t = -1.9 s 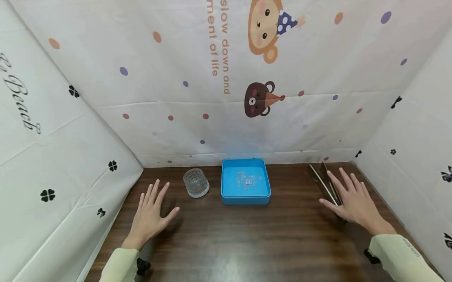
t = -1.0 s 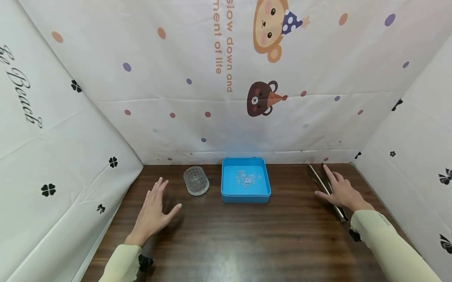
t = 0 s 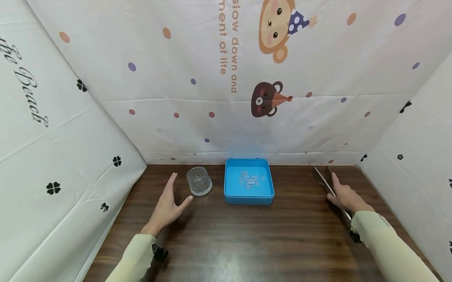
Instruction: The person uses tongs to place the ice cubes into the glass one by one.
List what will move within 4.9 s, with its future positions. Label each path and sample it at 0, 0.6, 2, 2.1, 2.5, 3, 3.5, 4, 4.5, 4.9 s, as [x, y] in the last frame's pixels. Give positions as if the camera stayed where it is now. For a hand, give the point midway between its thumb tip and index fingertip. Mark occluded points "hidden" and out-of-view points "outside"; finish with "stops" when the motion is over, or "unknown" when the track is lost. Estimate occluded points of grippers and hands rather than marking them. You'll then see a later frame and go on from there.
clear textured glass: [199, 181] [199, 181] [200, 180] [200, 180] [200, 185] [201, 199] [210, 213] [216, 218] [224, 222] [234, 222]
metal tongs: [331, 188] [331, 178] [341, 182] [341, 182] [342, 181] [338, 177] [328, 173] [314, 167] [297, 165] [283, 165]
left hand: [184, 186] [191, 178] [198, 179] [198, 179] [198, 184] [201, 198] [211, 212] [218, 216] [228, 220] [238, 220]
right hand: [336, 185] [341, 186] [350, 189] [351, 189] [351, 188] [346, 183] [338, 175] [322, 170] [304, 166] [289, 166]

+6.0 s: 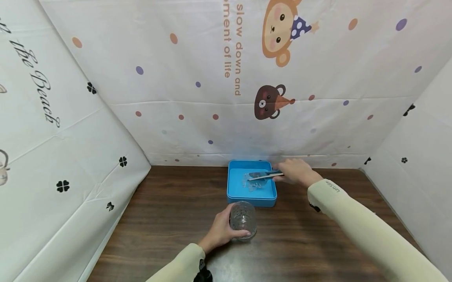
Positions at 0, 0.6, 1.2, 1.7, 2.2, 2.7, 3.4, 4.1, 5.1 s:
metal tongs: [269, 175] [268, 177] [268, 176] [271, 171] [274, 170] [274, 171] [274, 172] [271, 187] [271, 198]
right hand: [275, 177] [277, 180] [277, 177] [280, 172] [284, 172] [284, 173] [286, 175] [285, 195] [285, 205]

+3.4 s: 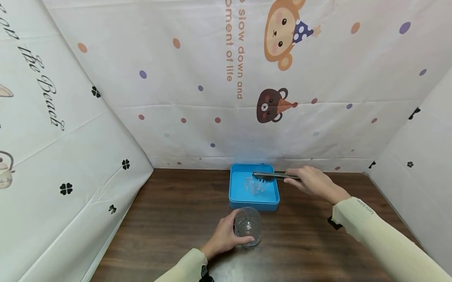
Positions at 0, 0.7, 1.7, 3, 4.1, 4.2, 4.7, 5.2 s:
metal tongs: [276, 175] [273, 191] [274, 202] [269, 185] [267, 167] stops
clear ice cube: hidden hidden [248, 212] [249, 225] stops
right hand: [288, 179] [288, 199] [288, 209] [278, 187] [273, 169] stops

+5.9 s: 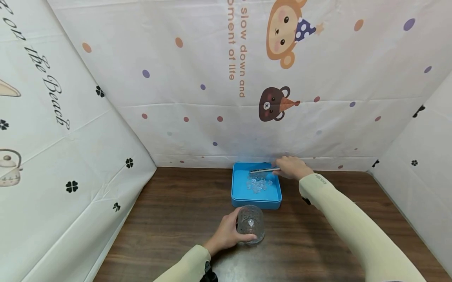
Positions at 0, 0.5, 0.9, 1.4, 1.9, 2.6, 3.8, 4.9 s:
metal tongs: [268, 170] [269, 170] [269, 169] [272, 168] [275, 167] [276, 170] [276, 184] [275, 202]
right hand: [275, 173] [276, 172] [276, 171] [279, 169] [284, 169] [286, 174] [289, 192] [288, 209]

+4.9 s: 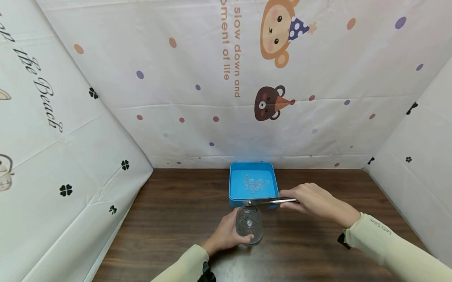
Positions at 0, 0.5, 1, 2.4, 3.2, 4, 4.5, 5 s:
metal tongs: [272, 201] [271, 201] [270, 193] [261, 167] [261, 166] [259, 167] stops
clear ice cube: [247, 210] [245, 223] stops
right hand: [284, 208] [283, 206] [281, 197] [268, 167] [268, 166] [266, 168] stops

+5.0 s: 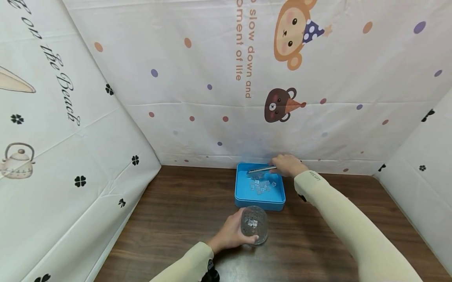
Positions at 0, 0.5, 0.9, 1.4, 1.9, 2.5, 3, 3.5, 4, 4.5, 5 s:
metal tongs: [266, 169] [267, 170] [266, 169] [267, 167] [274, 167] [277, 169] [277, 181] [278, 197] [277, 201] stops
clear ice cube: hidden hidden hidden hidden hidden hidden hidden [255, 203] [255, 208] [254, 221] [254, 221]
right hand: [272, 171] [273, 173] [274, 172] [275, 168] [282, 168] [288, 174] [292, 189] [295, 204] [294, 208] [293, 210] [289, 209]

